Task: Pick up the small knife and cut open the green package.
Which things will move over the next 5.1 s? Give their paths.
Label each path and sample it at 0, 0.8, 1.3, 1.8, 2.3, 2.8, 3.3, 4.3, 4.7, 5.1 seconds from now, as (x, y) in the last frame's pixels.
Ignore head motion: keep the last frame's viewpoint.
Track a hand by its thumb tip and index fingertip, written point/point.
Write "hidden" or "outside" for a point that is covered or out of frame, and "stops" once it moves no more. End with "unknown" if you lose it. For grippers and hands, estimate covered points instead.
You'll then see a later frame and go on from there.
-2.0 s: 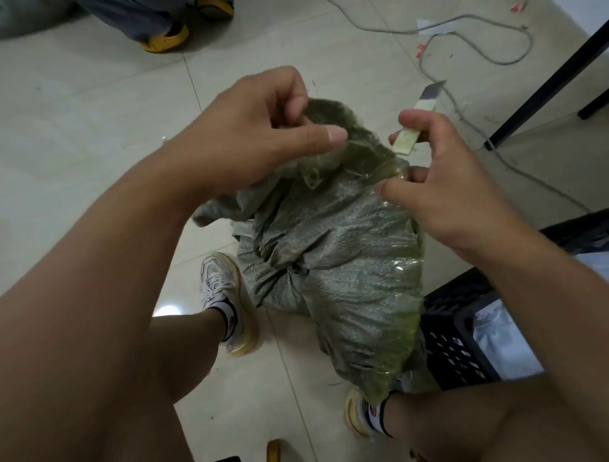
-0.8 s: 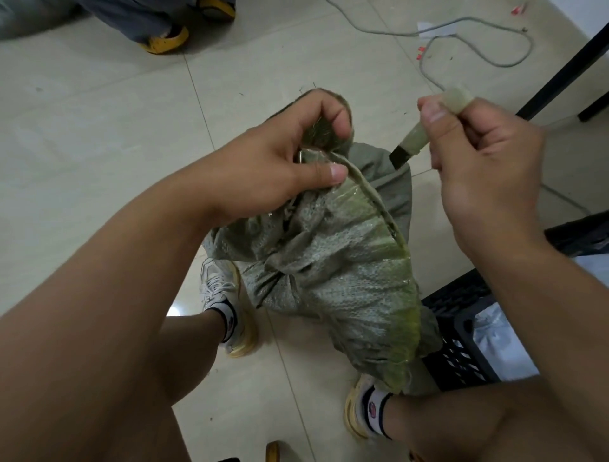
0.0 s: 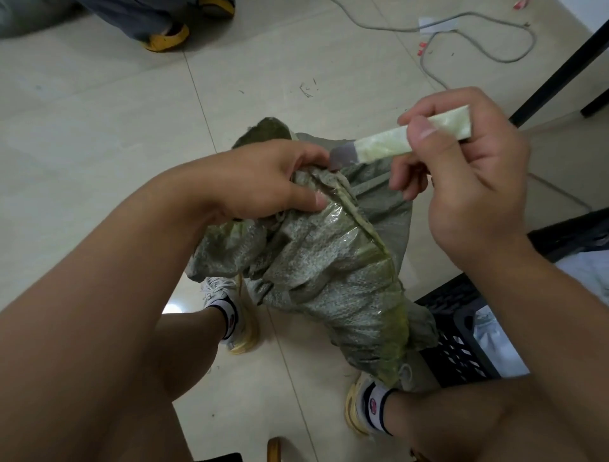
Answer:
small knife with pale taped handle: (400, 139) (353, 174) (348, 173) (348, 175) (364, 161) (360, 172) (361, 180) (354, 177) (355, 197) (352, 206)
left hand: (329, 206)/(343, 178) (330, 219)/(342, 158) (312, 193)/(337, 142) (307, 192)/(337, 132) (308, 191)/(335, 132) (309, 186)/(334, 129) (305, 185)/(334, 126) (300, 175)/(325, 118) stops
right hand: (416, 117)/(406, 120) (361, 165)/(346, 157) (353, 165)/(344, 160) (352, 165)/(341, 162) (374, 150)/(362, 148) (365, 160)/(356, 159) (346, 179)/(341, 176) (363, 165)/(358, 171) (341, 195)/(340, 194) (340, 202)/(338, 202)

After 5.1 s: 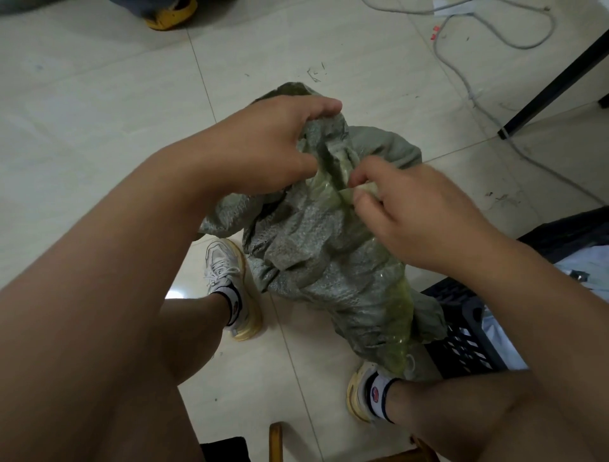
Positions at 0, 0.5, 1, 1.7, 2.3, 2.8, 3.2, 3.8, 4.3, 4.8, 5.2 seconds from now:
small knife with pale taped handle: (366, 191) (378, 117) (365, 184) (381, 135) (376, 129) (422, 120) (391, 165) (361, 183) (367, 181) (359, 186) (355, 190)
left hand: (311, 157)/(341, 92) (280, 147)/(326, 98) (279, 116)/(304, 99) (352, 166)/(347, 156) (332, 159)/(336, 151) (319, 171)/(349, 139) (319, 171)/(348, 140) (325, 182)/(350, 153) (326, 176)/(357, 144) (317, 176)/(349, 136) (318, 178)/(347, 137)
right hand: (354, 185)/(352, 186) (405, 130)/(378, 111) (342, 214)/(358, 164) (350, 192)/(362, 126) (346, 187)/(354, 124) (422, 113)/(414, 108) (395, 160)/(389, 159) (355, 187)/(349, 176) (357, 185)/(355, 176) (358, 193)/(356, 180) (360, 196)/(360, 187)

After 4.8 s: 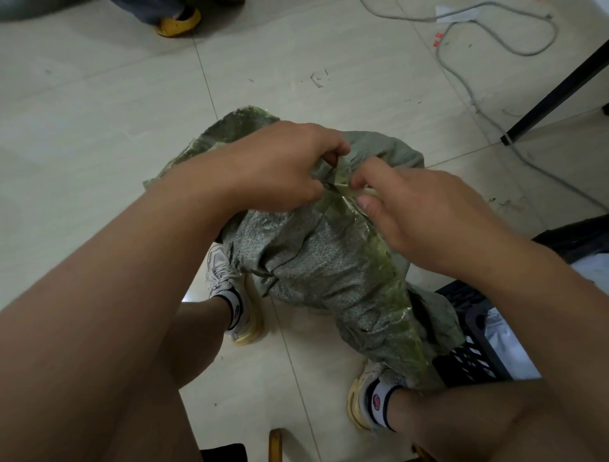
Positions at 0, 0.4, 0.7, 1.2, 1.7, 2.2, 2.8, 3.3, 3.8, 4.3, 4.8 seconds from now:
small knife with pale taped handle: (362, 191) (357, 195) (357, 195) (361, 196) (389, 157) (386, 162) (380, 141) (422, 144) (378, 187) (375, 188) (386, 188)
left hand: (320, 181)/(352, 142) (320, 183)/(350, 142) (319, 183)/(348, 145) (314, 176)/(345, 137) (302, 183)/(352, 131) (317, 142)/(331, 149) (311, 192)/(319, 195) (347, 185)/(341, 177) (348, 196)/(349, 178) (337, 196)/(343, 159) (332, 188)/(344, 149)
right hand: (360, 198)/(358, 185) (362, 202)/(362, 192) (361, 198)/(362, 190) (361, 195)/(361, 193) (398, 157)/(377, 147) (352, 212)/(371, 143) (357, 223)/(364, 132) (420, 140)/(405, 141) (378, 189)/(359, 180) (374, 186)/(359, 181) (391, 180)/(374, 184)

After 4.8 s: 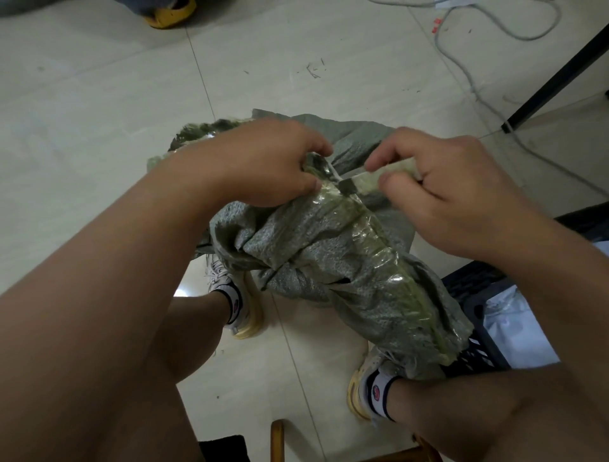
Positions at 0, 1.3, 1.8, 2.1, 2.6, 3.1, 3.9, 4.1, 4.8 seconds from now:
small knife with pale taped handle: (379, 177) (374, 182) (377, 175) (373, 183) (386, 175) (388, 178) (396, 168) (404, 162) (427, 147)
left hand: (325, 179)/(337, 139) (319, 163)/(336, 162) (318, 157)/(333, 160) (320, 157)/(342, 159) (312, 153)/(334, 151) (318, 167)/(324, 168) (349, 192)/(331, 196) (354, 191)/(336, 191) (345, 191)/(358, 153)
right hand: (383, 169)/(366, 173) (375, 180)/(355, 170) (392, 159)/(366, 160) (380, 172)/(357, 171) (398, 155)/(378, 161) (401, 166)/(379, 168) (407, 154)/(386, 156) (424, 139)/(400, 149) (453, 120)/(425, 134)

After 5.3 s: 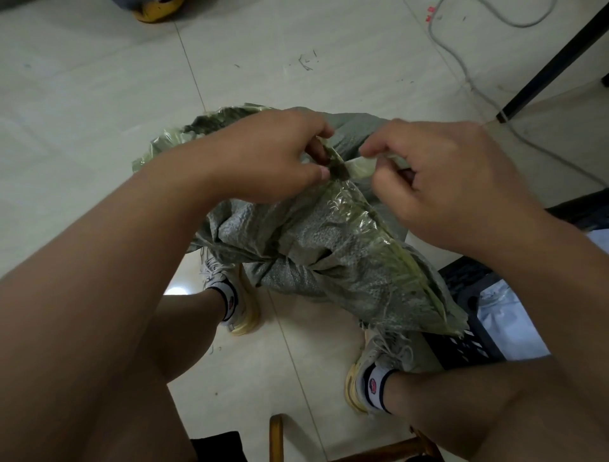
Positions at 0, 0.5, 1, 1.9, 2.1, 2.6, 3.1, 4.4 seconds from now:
small knife with pale taped handle: (367, 168) (353, 184) (356, 185) (379, 174) (407, 126) (362, 154) (351, 131) (386, 139)
left hand: (329, 170)/(337, 125) (321, 173)/(335, 126) (311, 170)/(344, 119) (297, 162)/(316, 128) (299, 162)/(314, 126) (264, 136)/(281, 82) (335, 185)/(338, 129) (345, 200)/(349, 175)
right hand: (380, 152)/(363, 151) (359, 177)/(343, 167) (360, 175)/(346, 171) (387, 158)/(370, 164) (417, 113)/(391, 104) (343, 224)/(349, 142) (329, 204)/(337, 119) (394, 125)/(383, 117)

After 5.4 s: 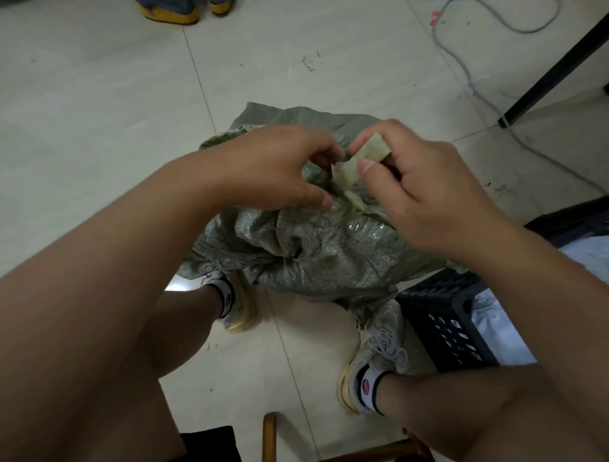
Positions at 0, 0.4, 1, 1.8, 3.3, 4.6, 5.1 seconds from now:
small knife with pale taped handle: (360, 161) (360, 165) (365, 163) (363, 167) (393, 133) (386, 115) (428, 98)
green woven sack package: (304, 221) (303, 220) (304, 220) (300, 219) (300, 212) (305, 214) (311, 209)
left hand: (338, 201)/(350, 158) (332, 201)/(349, 151) (327, 197)/(340, 137) (328, 196)/(340, 124) (270, 154)/(296, 101) (366, 199)/(369, 174) (347, 192)/(364, 142)
right hand: (362, 160)/(355, 160) (360, 166)/(354, 165) (370, 159)/(366, 167) (373, 162)/(367, 168) (406, 129)/(397, 131) (395, 122)/(391, 112) (445, 90)/(438, 104)

